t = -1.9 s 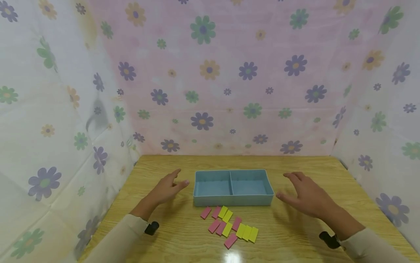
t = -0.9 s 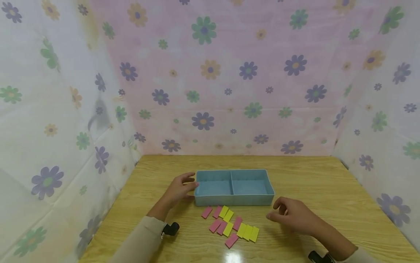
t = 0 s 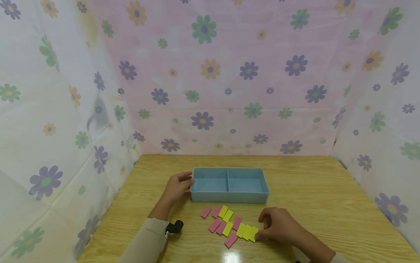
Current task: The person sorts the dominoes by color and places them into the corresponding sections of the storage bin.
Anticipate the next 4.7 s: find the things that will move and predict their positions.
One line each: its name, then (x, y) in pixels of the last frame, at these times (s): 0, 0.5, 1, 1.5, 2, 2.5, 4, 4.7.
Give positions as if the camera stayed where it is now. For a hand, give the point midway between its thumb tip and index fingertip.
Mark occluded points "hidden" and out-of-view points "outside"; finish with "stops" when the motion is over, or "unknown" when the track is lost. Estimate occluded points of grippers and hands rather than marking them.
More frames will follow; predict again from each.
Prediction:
yellow domino: (253, 234) (257, 229) (259, 228) (258, 228) (258, 227) (256, 226) (241, 200) (231, 188)
right hand: (262, 232) (264, 230) (264, 228) (263, 230) (261, 229) (260, 228) (245, 199) (236, 186)

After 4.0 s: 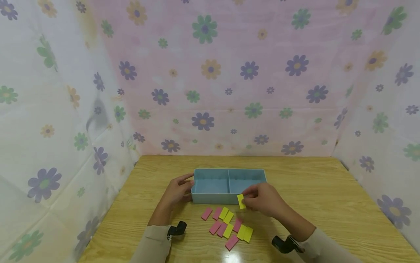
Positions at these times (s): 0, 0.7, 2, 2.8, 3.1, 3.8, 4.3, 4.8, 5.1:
yellow domino: (241, 202) (232, 189) (212, 178) (204, 178) (203, 179) (200, 182) (199, 184) (198, 188) (198, 187)
right hand: (246, 200) (236, 187) (216, 177) (209, 178) (208, 179) (206, 183) (206, 185) (207, 175) (205, 173)

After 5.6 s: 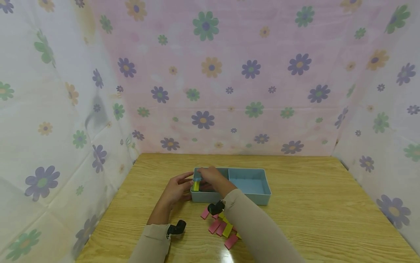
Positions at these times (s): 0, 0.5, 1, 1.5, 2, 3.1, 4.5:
right hand: (204, 171) (205, 172) (212, 171) (217, 176) (229, 188) (256, 221) (252, 228)

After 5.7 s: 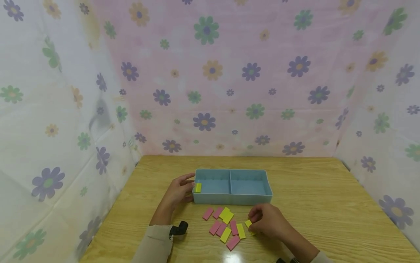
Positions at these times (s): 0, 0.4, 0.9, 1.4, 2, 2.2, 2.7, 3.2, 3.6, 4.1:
yellow domino: (250, 226) (250, 226) (250, 225) (249, 223) (243, 211) (240, 206) (232, 194) (224, 186) (218, 182) (213, 179)
right hand: (254, 225) (253, 225) (254, 227) (251, 222) (247, 210) (244, 204) (236, 191) (229, 183) (222, 180) (217, 177)

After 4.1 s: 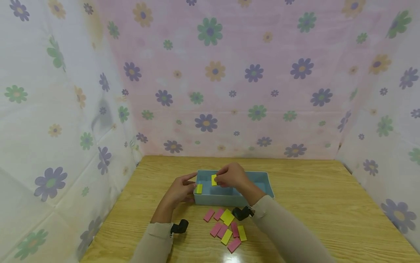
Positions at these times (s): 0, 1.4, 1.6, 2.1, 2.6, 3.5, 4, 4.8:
yellow domino: (214, 180) (209, 183) (208, 184) (208, 188) stops
right hand: (218, 178) (213, 183) (213, 184) (214, 183) (211, 177) (205, 186) (206, 185) (224, 188)

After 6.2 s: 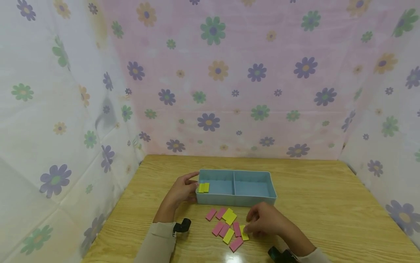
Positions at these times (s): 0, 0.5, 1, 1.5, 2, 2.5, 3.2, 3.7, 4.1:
yellow domino: (244, 233) (244, 232) (250, 227) (249, 226) (249, 226) (250, 224) (250, 217) (248, 213) (243, 204)
right hand: (250, 227) (251, 230) (257, 225) (253, 229) (253, 229) (253, 228) (254, 218) (251, 212) (247, 202)

